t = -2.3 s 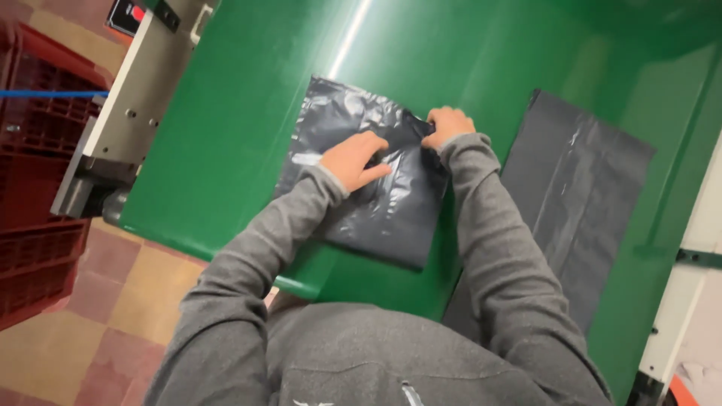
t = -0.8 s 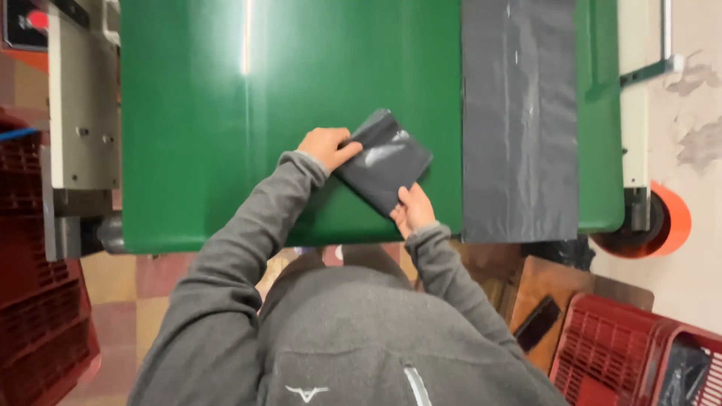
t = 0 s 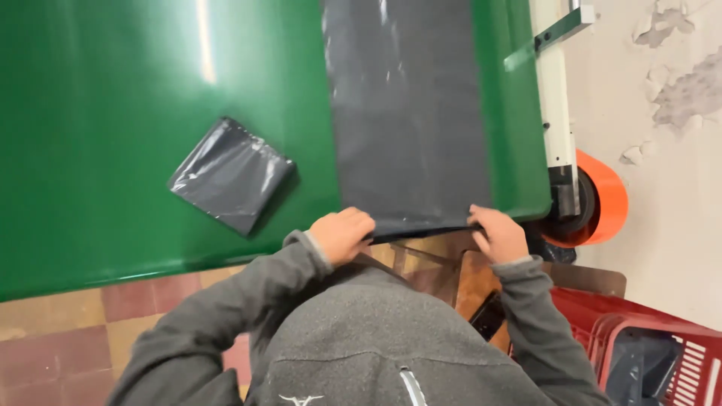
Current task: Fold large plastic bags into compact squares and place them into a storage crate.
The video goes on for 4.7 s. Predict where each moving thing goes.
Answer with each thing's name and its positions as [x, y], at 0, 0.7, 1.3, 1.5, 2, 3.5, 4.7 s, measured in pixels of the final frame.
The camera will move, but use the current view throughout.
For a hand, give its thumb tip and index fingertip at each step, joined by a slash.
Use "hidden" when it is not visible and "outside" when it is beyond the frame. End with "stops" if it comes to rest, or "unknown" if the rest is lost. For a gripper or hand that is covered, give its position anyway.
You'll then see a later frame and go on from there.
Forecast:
glossy black plastic bag: [231, 176] [231, 176] [231, 176] [231, 176] [231, 176] [261, 185] outside
dark gray plastic bag: [406, 118] [392, 184] [392, 161] [399, 170] [423, 179] [351, 168] [445, 391]
left hand: [367, 240]/[368, 231] [336, 128]/[326, 124] [387, 152]/[375, 136] [329, 130]/[360, 132] [382, 219]/[375, 189] [312, 171]/[292, 158] outside
right hand: [473, 237]/[473, 219] [434, 118]/[438, 109] [421, 108]/[421, 93] [444, 131]/[443, 121] [466, 212]/[463, 205] [359, 191]/[372, 171] outside

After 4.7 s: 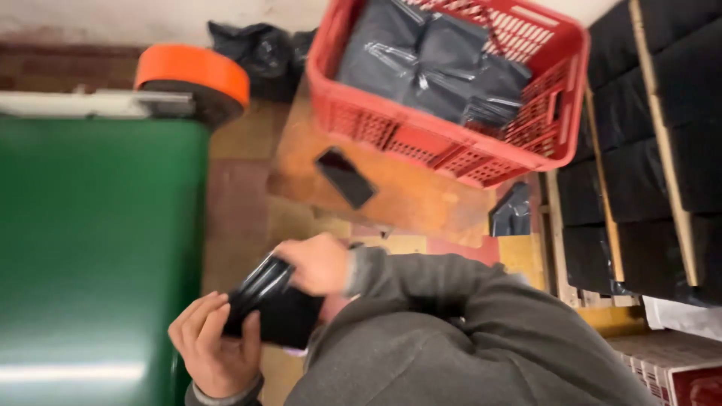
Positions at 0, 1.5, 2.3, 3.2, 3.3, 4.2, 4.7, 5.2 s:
left hand: [246, 313]/[221, 306] outside outside outside outside outside outside outside
right hand: [296, 274]/[284, 262] [331, 197]/[322, 191] outside outside outside outside outside outside

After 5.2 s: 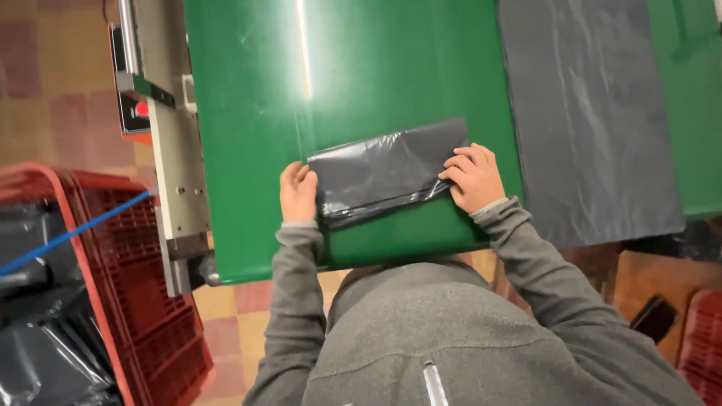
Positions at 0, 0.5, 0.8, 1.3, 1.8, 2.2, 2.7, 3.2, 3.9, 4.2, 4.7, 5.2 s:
glossy black plastic bag: [388, 171] [416, 194] [438, 197] [452, 216] [352, 208] stops
dark gray plastic bag: [589, 118] [589, 118] [589, 118] [589, 118] [589, 118] [592, 178] [486, 170] [458, 156] [495, 154] [520, 157] [549, 170] [549, 159]
left hand: [312, 172]/[306, 160] [399, 223]/[382, 184] [375, 248]/[371, 238] [406, 202]/[392, 199] [523, 284]/[547, 246] [540, 276]/[555, 264] [388, 147]/[386, 145] [380, 132]/[362, 126] [365, 151]/[407, 141] [454, 200]/[443, 176] [514, 177]/[510, 185] [516, 138]/[503, 127]
right hand: [455, 184]/[447, 177] [406, 188]/[416, 151] [413, 246]/[407, 212] [455, 226]/[445, 216] [555, 277]/[551, 269] [612, 261]/[625, 248] [547, 100]/[548, 83] [472, 91]/[473, 67] [552, 179]/[543, 172] [555, 186]/[549, 175] [524, 224]/[512, 215] [552, 174]/[550, 168]

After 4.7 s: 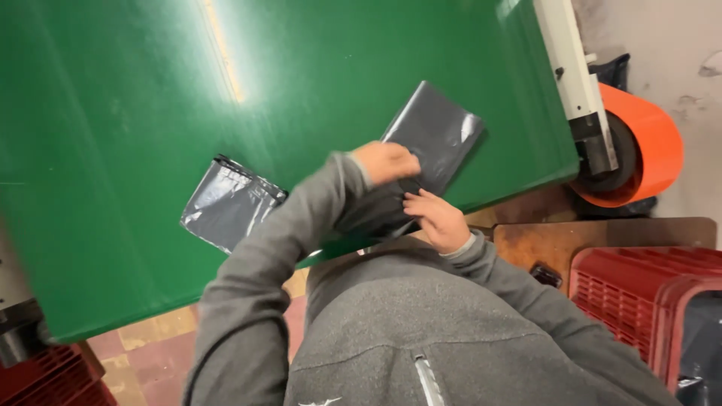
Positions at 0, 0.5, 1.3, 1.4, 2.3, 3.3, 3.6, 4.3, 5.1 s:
glossy black plastic bag: [230, 205] [230, 205] [288, 174] [287, 172] [507, 261] outside hidden hidden hidden
dark gray plastic bag: [420, 152] [435, 145] [293, 166] [291, 163] [513, 268] outside hidden hidden hidden
glossy black plastic bag: hidden hidden hidden hidden hidden hidden outside [110, 113] [167, 188]
left hand: [407, 166]/[408, 175] [410, 127]/[397, 116] [267, 139]/[254, 140] [271, 138]/[256, 140] [497, 250]/[505, 218] [471, 259]/[482, 236] [420, 249]/[422, 225] [262, 250]/[239, 197] [125, 254]/[124, 244]
right hand: [422, 214]/[409, 205] [453, 165]/[452, 159] [318, 182]/[333, 158] [315, 181]/[331, 159] [502, 265]/[512, 250] [580, 405]/[579, 404] [617, 336]/[624, 321] [295, 171]/[272, 153] [322, 217]/[321, 203]

